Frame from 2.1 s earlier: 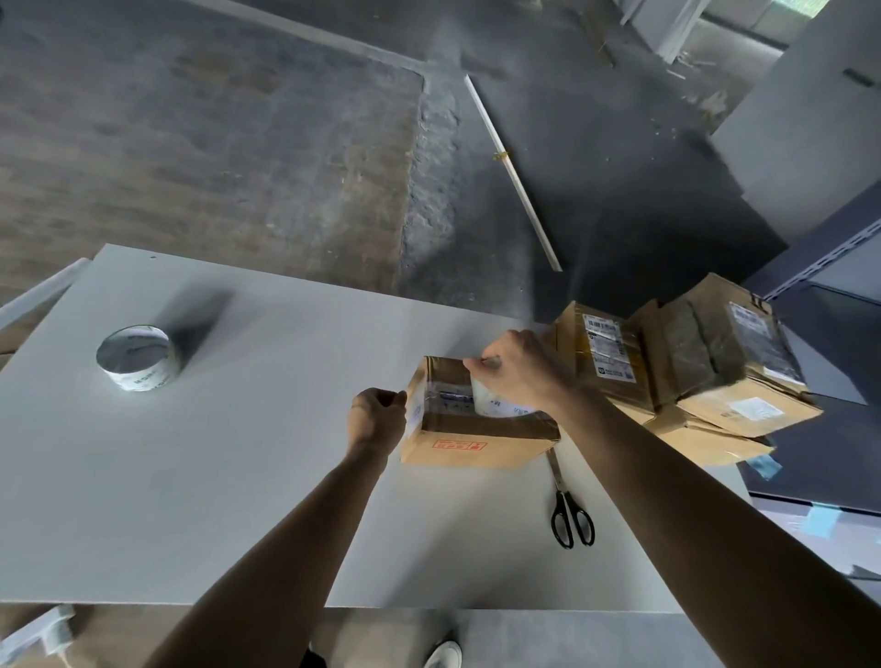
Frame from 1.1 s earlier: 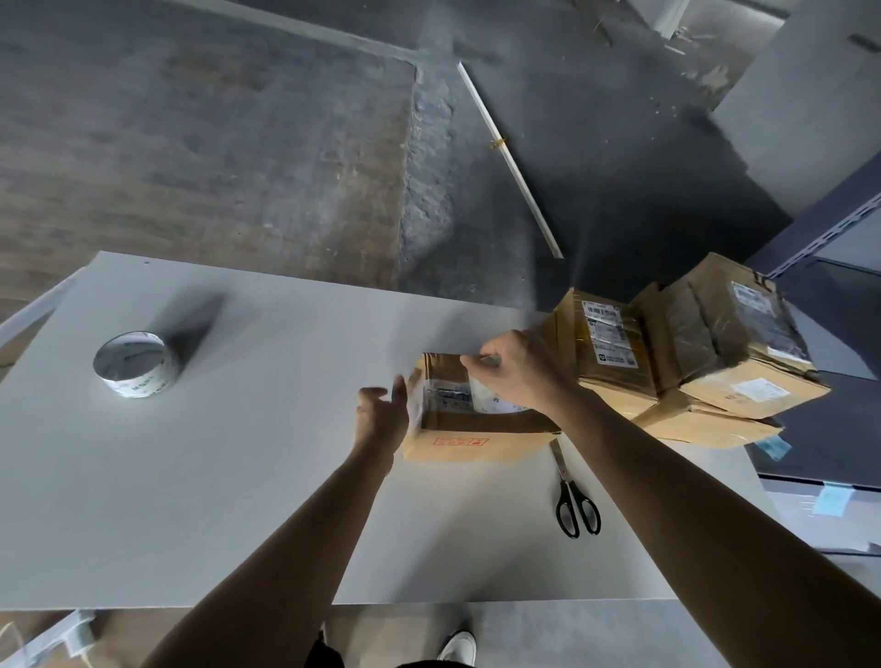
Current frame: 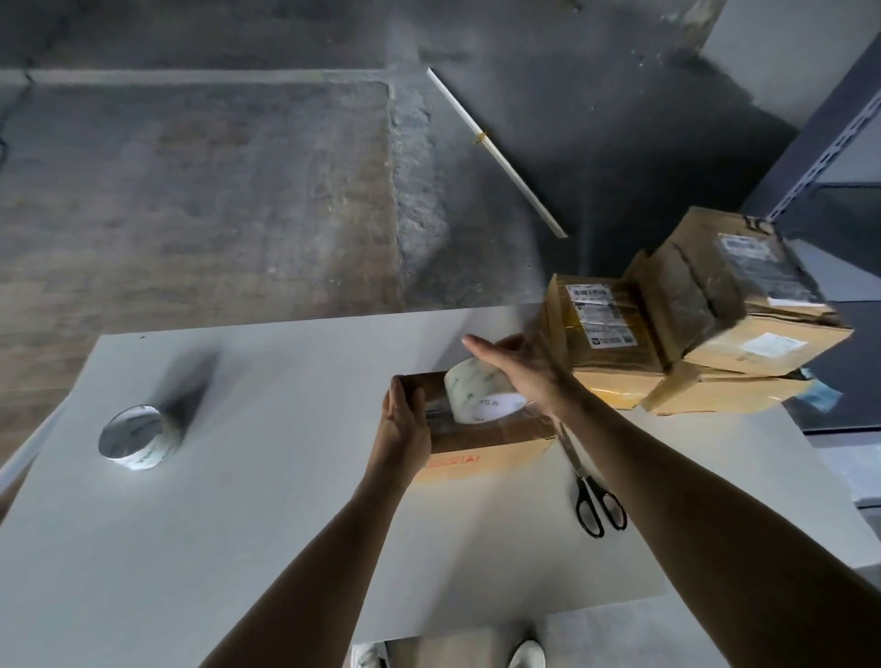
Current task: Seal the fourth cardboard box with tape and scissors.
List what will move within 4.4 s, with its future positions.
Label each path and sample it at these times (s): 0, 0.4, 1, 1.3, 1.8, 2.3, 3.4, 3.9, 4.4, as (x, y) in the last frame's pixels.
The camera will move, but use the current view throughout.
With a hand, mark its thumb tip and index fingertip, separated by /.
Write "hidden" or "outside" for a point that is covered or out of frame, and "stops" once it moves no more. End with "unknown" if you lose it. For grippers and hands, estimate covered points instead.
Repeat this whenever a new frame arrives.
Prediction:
small cardboard box with red print: (471, 427) (474, 424) (476, 423) (475, 421) (484, 418) (475, 416) (475, 422) (474, 418) (490, 415)
roll of clear packing tape: (485, 390) (555, 376) (595, 390) (585, 408) (577, 413) (576, 419) (575, 418) (573, 420) (586, 379)
left hand: (417, 387)/(419, 387) (416, 386)/(419, 387) (417, 389)/(420, 394) (417, 388)/(418, 387) (480, 392)/(412, 351) (557, 397)/(498, 351) (434, 399)/(409, 363) (552, 461)/(550, 355) (550, 425)/(545, 340)
right hand: (462, 341)/(476, 364) (518, 337)/(551, 350) (549, 368)/(592, 379) (544, 384)/(589, 393) (542, 385)/(564, 396) (545, 392)/(560, 401) (542, 389)/(557, 403) (548, 387)/(554, 391) (582, 356)/(594, 367)

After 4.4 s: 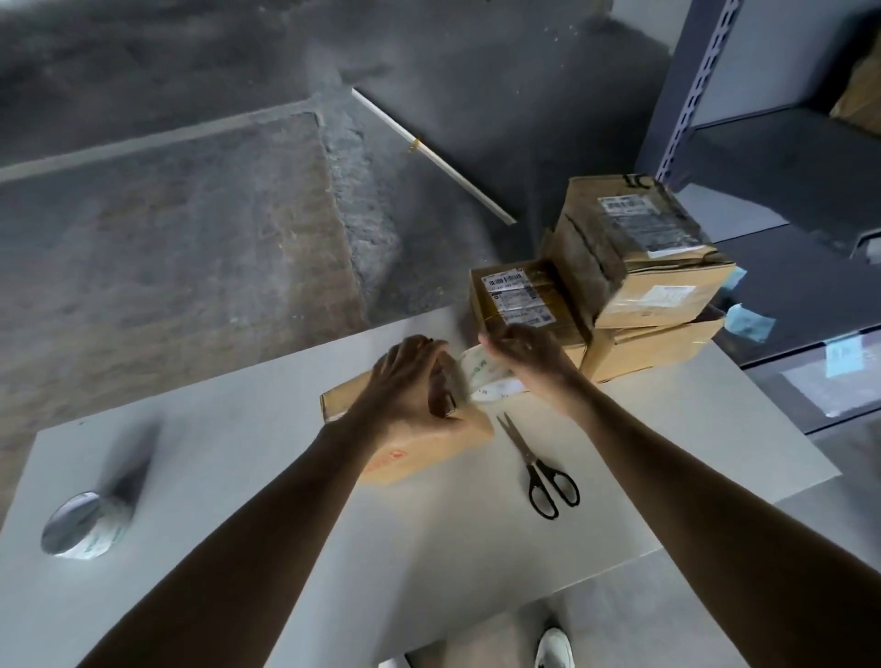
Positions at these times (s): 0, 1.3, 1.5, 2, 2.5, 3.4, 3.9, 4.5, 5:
small cardboard box with red print: (406, 430) (376, 443) (373, 443) (379, 431) (383, 426) (392, 429) (425, 425) (381, 452) (394, 453)
roll of clear packing tape: (491, 372) (349, 395) (346, 394) (448, 363) (481, 382) (475, 386) (413, 373) (349, 414) (359, 413)
left hand: (465, 426)/(448, 343) (330, 388)/(344, 379) (329, 386)/(350, 378) (321, 378)/(340, 390) (324, 379)/(342, 392) (458, 436)/(442, 346) (414, 446)/(386, 360) (323, 387)/(348, 401) (362, 401)/(360, 405)
right hand: (481, 351)/(498, 359) (314, 358)/(340, 377) (305, 351)/(340, 378) (396, 339)/(435, 347) (432, 367)/(473, 369) (461, 341)/(472, 370) (384, 322)/(409, 351) (306, 382)/(352, 398) (325, 377)/(369, 401)

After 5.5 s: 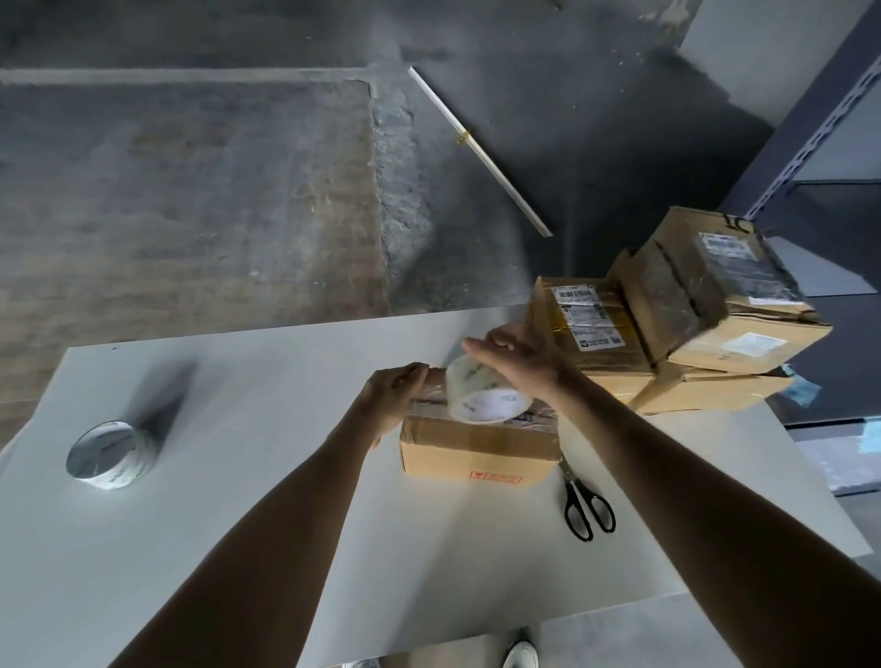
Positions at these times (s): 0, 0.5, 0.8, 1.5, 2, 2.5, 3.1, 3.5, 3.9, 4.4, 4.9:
small cardboard box with red print: (478, 434) (485, 425) (487, 426) (460, 438) (420, 462) (460, 502) stops
roll of clear packing tape: (487, 388) (602, 409) (590, 422) (563, 435) (524, 442) (526, 435) (530, 427) (533, 420) (528, 419) (533, 424) (522, 423)
left hand: (426, 368)/(439, 379) (423, 364)/(435, 376) (422, 364)/(439, 378) (389, 378)/(395, 399) (348, 397)/(368, 401) (536, 392)/(524, 395) (539, 396)/(496, 421) (519, 399)/(505, 408) (535, 402)/(527, 408) (534, 405)/(529, 407) (526, 404)/(521, 402)
right hand: (462, 336)/(490, 369) (560, 382)/(577, 384) (557, 393)/(587, 411) (529, 403)/(559, 419) (489, 412)/(523, 426) (539, 398)/(522, 414) (536, 401)/(534, 403) (518, 402)/(542, 385) (546, 384)/(532, 390) (584, 499)/(589, 487) (587, 500)/(590, 491)

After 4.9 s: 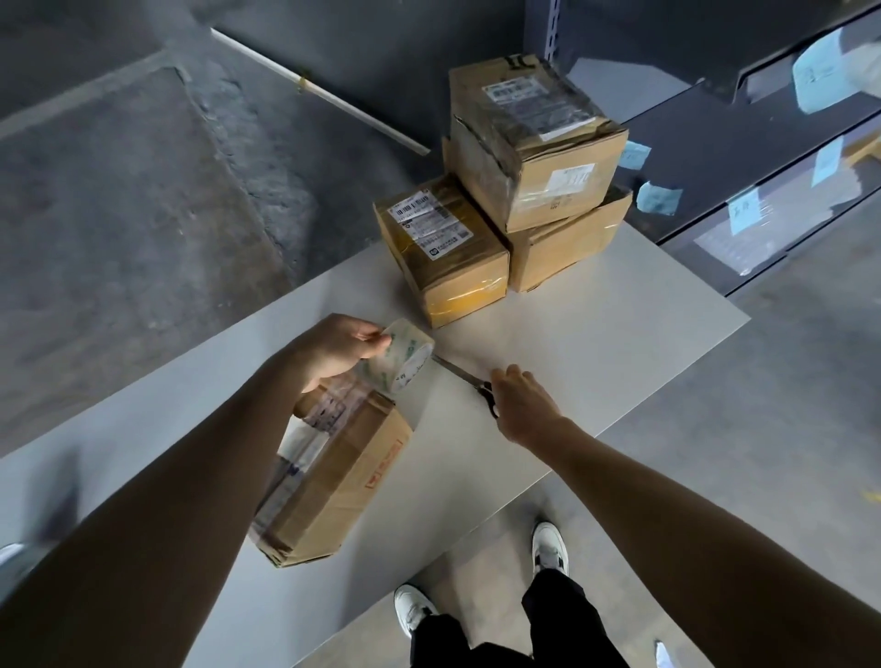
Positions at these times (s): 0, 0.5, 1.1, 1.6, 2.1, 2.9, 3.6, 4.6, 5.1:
roll of clear packing tape: (398, 357) (390, 351) (388, 347) (388, 345) (388, 345) (384, 338) (425, 345) (450, 362) (451, 375)
black-handled scissors: (476, 384) (479, 394) (458, 414) (424, 401) (410, 401) (412, 406) (479, 379) (504, 382) (504, 382)
left hand: (390, 339)/(392, 337) (381, 335)/(379, 333) (379, 334)/(375, 333) (380, 334)/(374, 331) (379, 333)/(375, 329) (375, 330)/(371, 324) (417, 346)/(419, 334) (418, 319)/(407, 293) (427, 338)/(424, 337)
right hand: (495, 395)/(498, 386) (472, 411)/(483, 401) (458, 426)/(456, 439) (419, 410)/(426, 418) (409, 414)/(413, 417) (414, 422)/(419, 417) (495, 383)/(489, 379) (447, 384)/(469, 387) (451, 382)/(477, 396)

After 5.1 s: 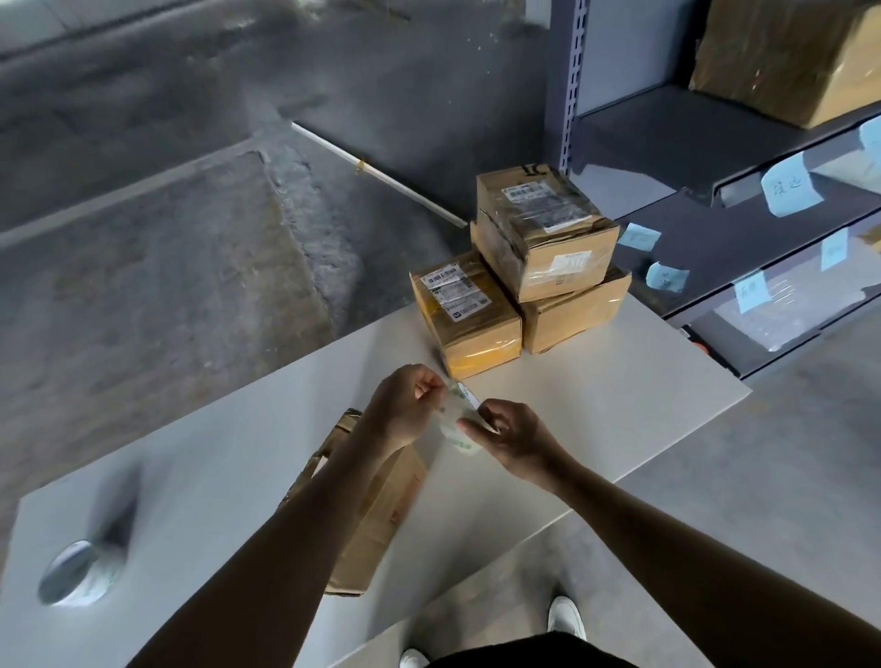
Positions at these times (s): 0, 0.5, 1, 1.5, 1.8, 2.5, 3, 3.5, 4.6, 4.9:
small cardboard box with red print: (369, 507) (369, 507) (369, 507) (369, 507) (369, 507) (369, 507) (369, 507) (369, 507) (338, 512) (337, 506)
roll of clear packing tape: (461, 419) (483, 424) (467, 433) (443, 454) (454, 439) (508, 400) (530, 385) (531, 384) (526, 394) (526, 394)
left hand: (442, 385)/(441, 385) (457, 388)/(454, 393) (452, 398)/(450, 395) (432, 422)/(437, 401) (445, 408)/(445, 395) (486, 368)/(486, 365) (502, 393)/(499, 369) (490, 397)/(489, 378) (399, 481)/(345, 413) (365, 465)/(339, 410)
right hand: (460, 424)/(483, 439) (478, 399)/(485, 409) (462, 402)/(462, 394) (444, 424)/(436, 422) (456, 404)/(453, 403) (500, 367)/(498, 371) (512, 409)/(501, 359) (495, 406)/(493, 380) (359, 433)/(379, 451) (359, 427)/(380, 449)

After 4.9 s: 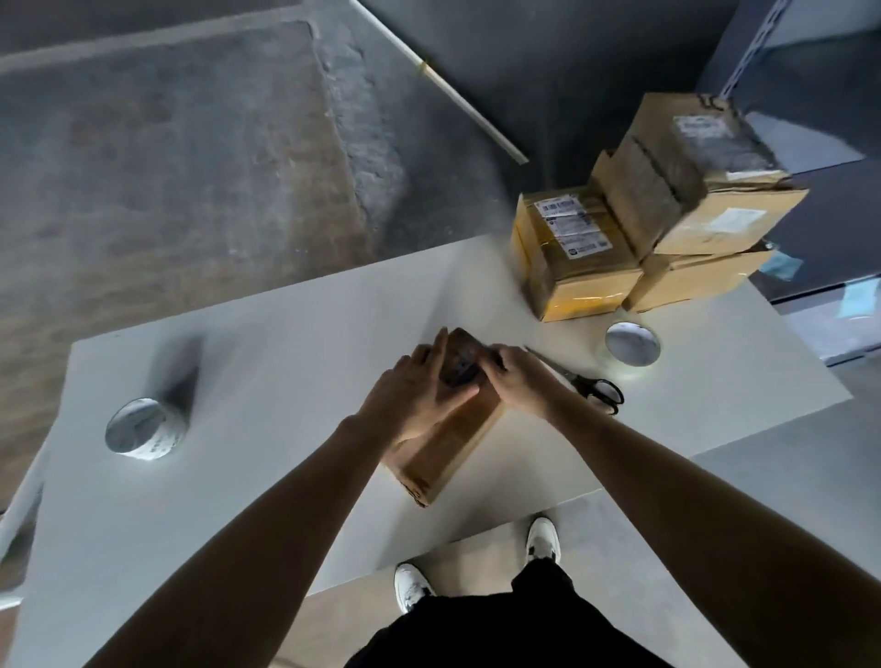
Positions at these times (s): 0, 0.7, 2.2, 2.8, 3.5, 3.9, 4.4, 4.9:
small cardboard box with red print: (443, 420) (441, 422) (451, 407) (445, 406) (448, 406) (446, 402) (438, 396) (457, 397)
left hand: (476, 385)/(446, 325) (434, 357)/(447, 341) (452, 375)/(371, 367) (377, 394)/(362, 362) (410, 384)/(365, 368) (395, 374)/(389, 369) (460, 424)/(412, 311) (478, 356)/(415, 294)
right hand: (471, 346)/(480, 373) (461, 363)/(480, 361) (450, 371)/(499, 356) (492, 348)/(499, 357) (475, 363)/(501, 358) (505, 344)/(502, 359) (486, 366)/(480, 369) (490, 325)/(470, 347)

